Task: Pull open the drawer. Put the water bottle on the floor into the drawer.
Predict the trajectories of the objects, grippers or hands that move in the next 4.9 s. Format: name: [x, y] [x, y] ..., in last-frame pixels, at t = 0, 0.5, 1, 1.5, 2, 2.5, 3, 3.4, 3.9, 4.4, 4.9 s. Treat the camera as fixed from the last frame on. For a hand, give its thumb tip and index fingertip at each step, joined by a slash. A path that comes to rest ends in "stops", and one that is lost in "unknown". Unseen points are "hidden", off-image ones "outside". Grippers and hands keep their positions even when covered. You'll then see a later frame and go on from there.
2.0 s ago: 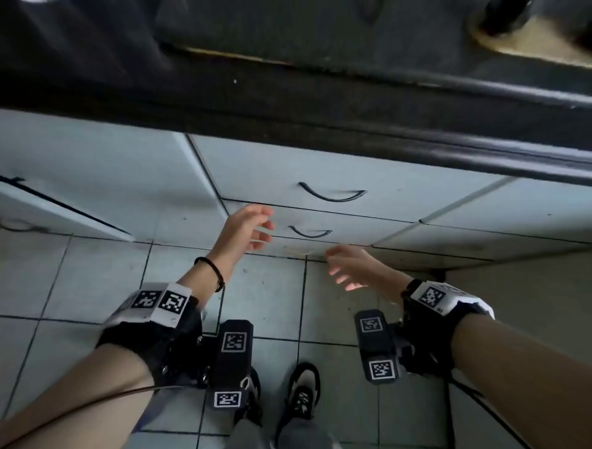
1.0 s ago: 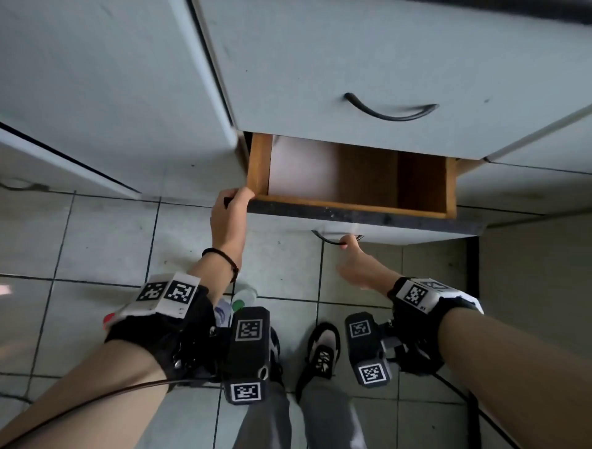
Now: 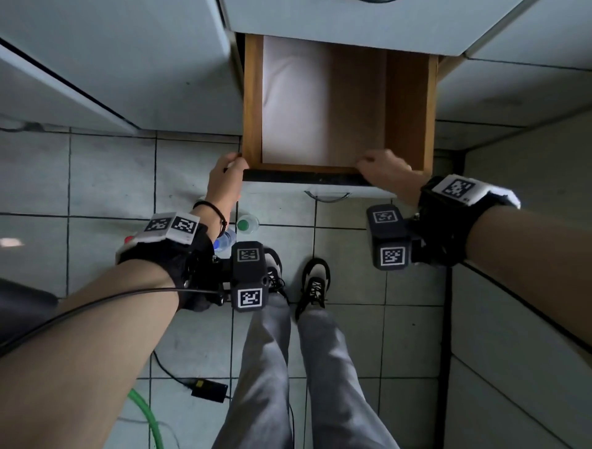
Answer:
wooden drawer with white front: [339, 120] [334, 136] [330, 132] stops
red-capped water bottle: hidden hidden hidden hidden [105, 302] [135, 290] [138, 300] [101, 320] [19, 264] [104, 148] [272, 73]
water bottle with light blue cap: hidden hidden hidden [184, 280] [184, 280] [181, 282] [183, 284] [157, 287] [116, 233] [227, 182] [348, 134]
left hand: [244, 164]/[247, 157] [241, 208]/[246, 201] [240, 210]/[246, 202] [112, 277]/[116, 268] [109, 307]/[113, 297] [137, 293]/[137, 283] [146, 306]/[141, 300] [109, 327]/[105, 325] [40, 276]/[36, 270] [123, 156]/[117, 145] [267, 73]/[265, 69]
right hand: [359, 162]/[355, 168] [358, 210]/[350, 212] [331, 203]/[323, 205] [154, 215]/[136, 224] [165, 275]/[165, 278] [174, 289]/[175, 287] [179, 298]/[171, 296] [146, 305]/[146, 305] [101, 260]/[93, 256] [249, 185]/[239, 175] [345, 130]/[340, 118]

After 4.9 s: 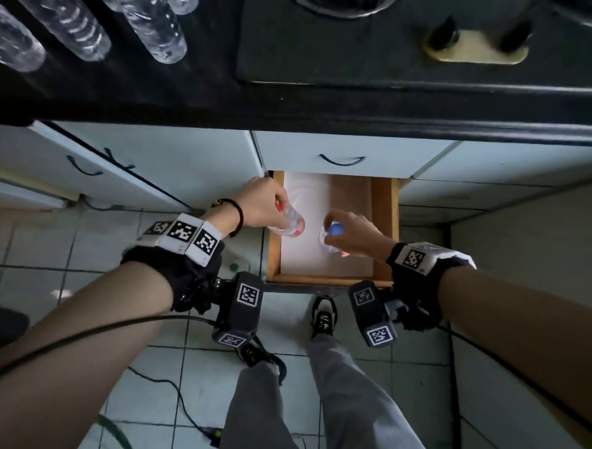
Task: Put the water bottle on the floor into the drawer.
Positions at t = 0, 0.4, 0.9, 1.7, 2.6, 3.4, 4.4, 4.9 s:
red-capped water bottle: [288, 219] [308, 233] [301, 243] [292, 238] stops
water bottle with light blue cap: [331, 236] [338, 246] [320, 242] [311, 238] stops
red-capped water bottle: [188, 294] [188, 294] [188, 294] [188, 294] [188, 294] [188, 294] [197, 305] [182, 313]
water bottle with dark blue cap and label: [243, 297] [243, 297] [243, 297] [243, 297] [243, 297] [243, 297] [244, 297] [209, 306]
left hand: [285, 218]/[285, 216] [313, 222]/[315, 221] [313, 231]/[311, 228] [296, 241]/[296, 225] [225, 227]/[237, 226] [174, 309]/[176, 294] [199, 307]/[196, 302] [181, 323]/[176, 318]
right hand: [326, 239]/[323, 232] [335, 234]/[338, 233] [319, 220]/[324, 225] [317, 240]/[313, 222] [269, 214]/[259, 208] [233, 293]/[228, 291] [238, 303]/[233, 302] [202, 318]/[196, 307]

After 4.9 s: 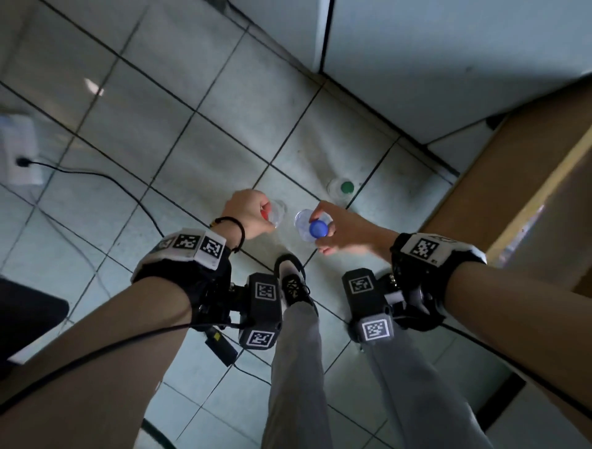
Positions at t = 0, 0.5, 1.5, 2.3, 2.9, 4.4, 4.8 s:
red-capped water bottle: [272, 212] [367, 136] outside outside [546, 241] stops
water bottle with dark blue cap and label: [312, 225] [517, 130] outside outside [584, 257] [578, 251] [578, 251]
left hand: [272, 229]/[270, 219] [376, 145]/[394, 115] outside outside [552, 230]/[558, 225] [325, 190]/[331, 178] [342, 198]/[347, 184]
right hand: [314, 246]/[311, 224] [550, 146]/outside outside outside outside [372, 226]/[359, 212] [370, 242]/[371, 221]

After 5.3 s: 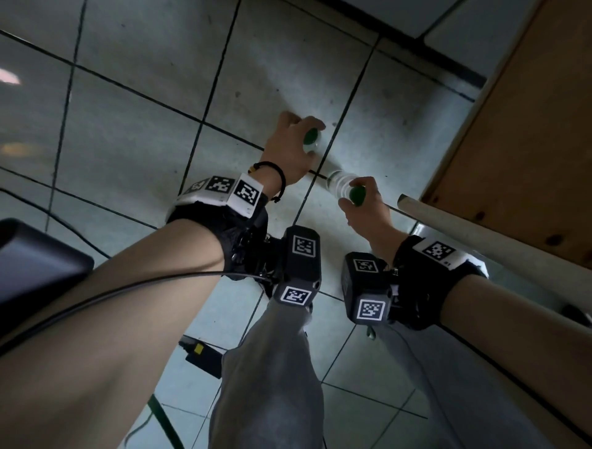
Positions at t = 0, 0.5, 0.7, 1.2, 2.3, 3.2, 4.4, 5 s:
green-capped water bottle: [311, 139] [270, 189] [232, 223] hidden hidden outside outside outside
green-capped water bottle: [345, 187] [334, 228] [322, 254] hidden outside outside outside outside
left hand: [311, 152]/[321, 127] [282, 198]/[283, 188] [252, 234]/[254, 224] unknown
right hand: [346, 200]/[352, 183] [326, 241]/[331, 227] [313, 262]/[314, 248] unknown

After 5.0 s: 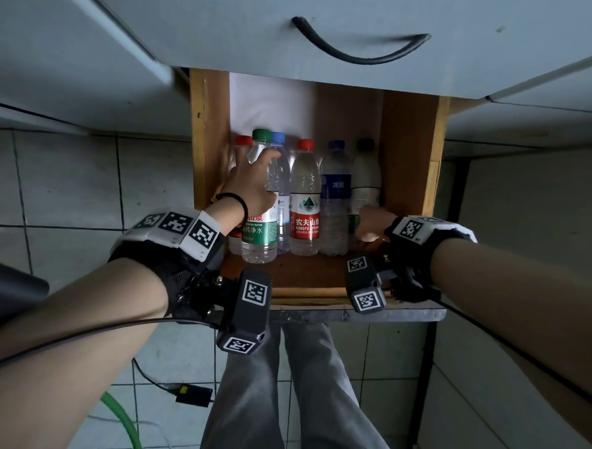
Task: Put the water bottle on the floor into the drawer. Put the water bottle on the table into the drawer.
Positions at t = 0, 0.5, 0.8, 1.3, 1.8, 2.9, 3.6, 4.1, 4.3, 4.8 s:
green-capped water bottle: [260, 198] [257, 198] [250, 187] [242, 191] [248, 192] [259, 195] stops
left hand: [270, 193]/[277, 153] [268, 199]/[276, 152] [257, 180]/[285, 147] [263, 215]/[264, 221] [250, 216]/[272, 184] unknown
right hand: [359, 237]/[360, 230] [346, 239]/[346, 241] [327, 229]/[322, 227] [327, 237]/[317, 229] [320, 229]/[317, 230] unknown

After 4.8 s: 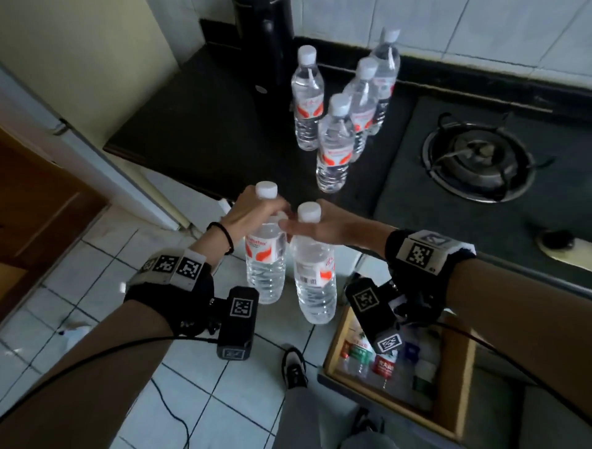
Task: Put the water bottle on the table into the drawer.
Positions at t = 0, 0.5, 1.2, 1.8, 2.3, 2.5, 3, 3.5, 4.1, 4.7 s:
white-capped water bottle: [265, 246] [394, 337] [392, 347] [383, 352] stops
white-capped water bottle: [314, 265] [455, 367] [442, 365] [421, 364] [406, 360] stops
white-capped water bottle: [335, 145] [335, 145] [335, 145] [335, 145] [335, 145] [335, 145] [335, 145] [335, 145] [337, 143] [345, 159]
left hand: [291, 209]/[286, 217] [429, 310]/[417, 314] [420, 325]/[405, 330] [403, 334]/[400, 311] [394, 349]/[396, 320] [392, 351]/[396, 321] [379, 349]/[379, 351] [342, 221]/[343, 221] [247, 155]/[245, 147] [326, 123]/[292, 91]
right hand: [277, 222]/[288, 238] [436, 326]/[447, 341] [438, 332]/[438, 345] [417, 323]/[427, 337] [403, 329]/[408, 336] [411, 349]/[411, 343] [426, 356]/[417, 349] [359, 237]/[355, 226] [313, 157]/[347, 142] [327, 178]/[341, 159]

